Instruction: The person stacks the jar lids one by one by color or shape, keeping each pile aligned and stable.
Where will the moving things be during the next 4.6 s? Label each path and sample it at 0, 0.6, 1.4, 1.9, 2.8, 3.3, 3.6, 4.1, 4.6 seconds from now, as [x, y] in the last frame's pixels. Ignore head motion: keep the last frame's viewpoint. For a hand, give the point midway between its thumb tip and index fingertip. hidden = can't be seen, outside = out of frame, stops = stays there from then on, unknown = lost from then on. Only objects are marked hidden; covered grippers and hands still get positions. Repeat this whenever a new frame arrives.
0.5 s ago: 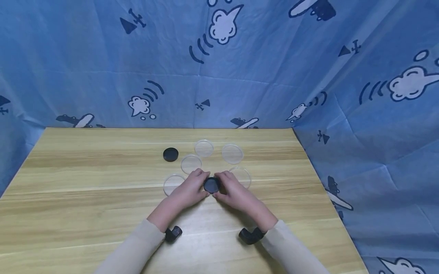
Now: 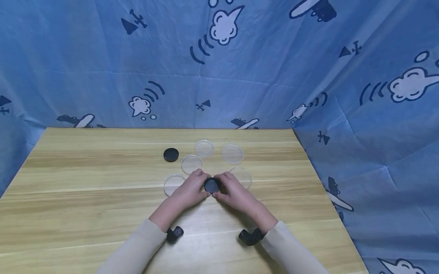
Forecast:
black jar lid: [212, 185] [212, 186] [190, 190] [172, 201] [166, 205] stops
left hand: [218, 186] [218, 185] [195, 191] [178, 202] [172, 206] [173, 203] [173, 203] [175, 202] [166, 171]
right hand: [221, 185] [220, 185] [199, 190] [181, 202] [175, 205] stops

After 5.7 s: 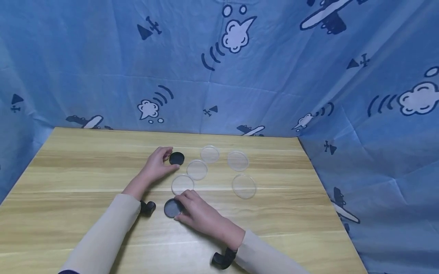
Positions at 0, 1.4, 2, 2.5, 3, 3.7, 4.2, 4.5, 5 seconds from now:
black jar lid: [176, 158] [176, 159] [173, 160] [172, 170] [167, 185] [169, 204] [172, 206] stops
left hand: [183, 157] [184, 159] [181, 161] [180, 170] [175, 185] [177, 205] [181, 206] stops

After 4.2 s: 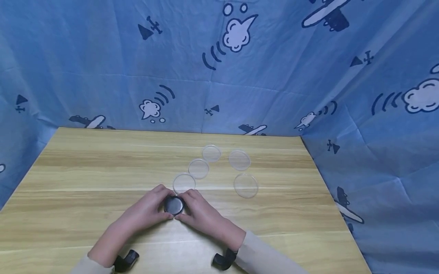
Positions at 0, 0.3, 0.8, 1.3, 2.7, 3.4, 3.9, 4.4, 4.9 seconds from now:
right hand: [183, 206] [183, 206] [183, 206] [183, 206] [184, 206] [191, 202] [196, 183] [192, 181] [190, 181]

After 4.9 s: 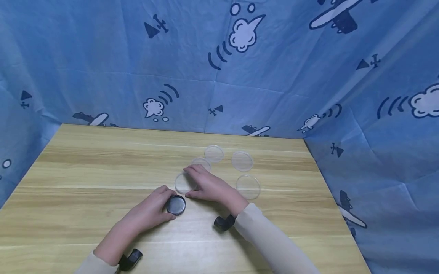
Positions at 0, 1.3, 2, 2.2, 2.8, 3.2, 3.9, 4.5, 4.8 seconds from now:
clear plastic lid: [186, 183] [187, 182] [192, 185] [197, 189] [206, 202] stops
right hand: [192, 181] [193, 181] [199, 183] [203, 187] [213, 200] [216, 203] [216, 203] [216, 203] [217, 197]

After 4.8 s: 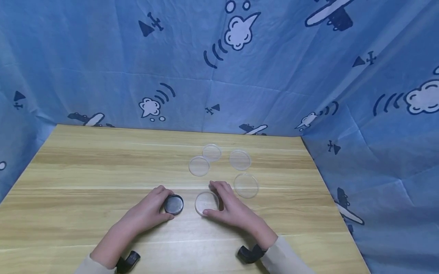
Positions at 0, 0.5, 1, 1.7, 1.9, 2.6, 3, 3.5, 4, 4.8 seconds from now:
clear plastic lid: [199, 166] [199, 166] [199, 166] [199, 166] [198, 166] [198, 167] [199, 168] [205, 173] [207, 187] [208, 200]
right hand: [214, 196] [217, 173] [212, 166] [207, 165] [207, 165] [207, 166] [208, 167] [214, 171] [215, 185] [215, 201]

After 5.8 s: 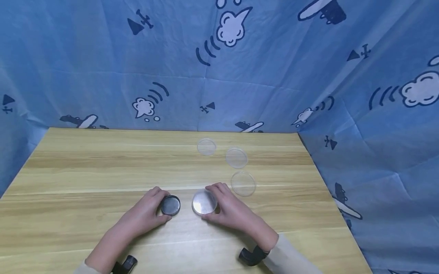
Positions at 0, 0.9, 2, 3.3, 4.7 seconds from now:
right hand: [212, 202] [211, 202] [212, 199] [218, 146] [214, 146]

